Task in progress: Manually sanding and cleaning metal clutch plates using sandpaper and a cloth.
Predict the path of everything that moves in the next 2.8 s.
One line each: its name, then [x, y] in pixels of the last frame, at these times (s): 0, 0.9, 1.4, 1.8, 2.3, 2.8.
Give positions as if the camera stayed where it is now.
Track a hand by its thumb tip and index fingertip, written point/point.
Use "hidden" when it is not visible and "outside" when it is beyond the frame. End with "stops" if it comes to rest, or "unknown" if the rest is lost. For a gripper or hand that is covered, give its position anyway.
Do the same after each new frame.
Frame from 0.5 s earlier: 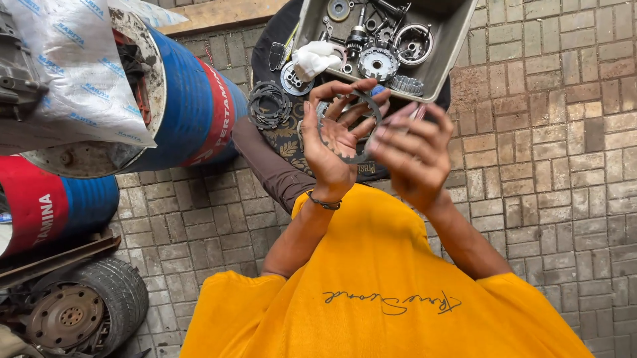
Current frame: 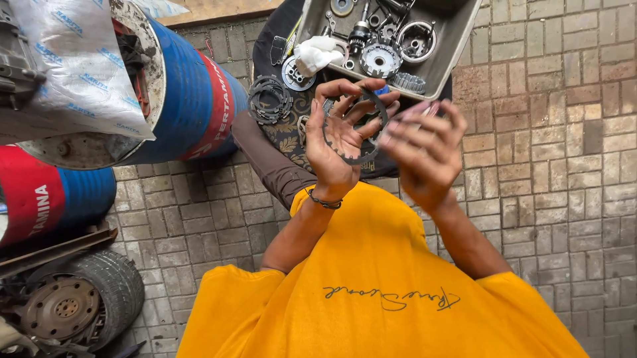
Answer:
reddish-brown sandpaper piece: [410, 115] [400, 135] [402, 138] [423, 104] [418, 127] [391, 142]
left hand: [314, 101]/[350, 88] [321, 100]/[354, 93] [319, 102]/[353, 92] [321, 100]/[362, 90] [306, 92]/[355, 81] [311, 105]/[327, 86]
right hand: [390, 147]/[378, 142] [376, 177]/[361, 174] [392, 158]/[382, 151] [420, 130]/[418, 118] [442, 135]/[434, 121] [397, 142]/[405, 124]

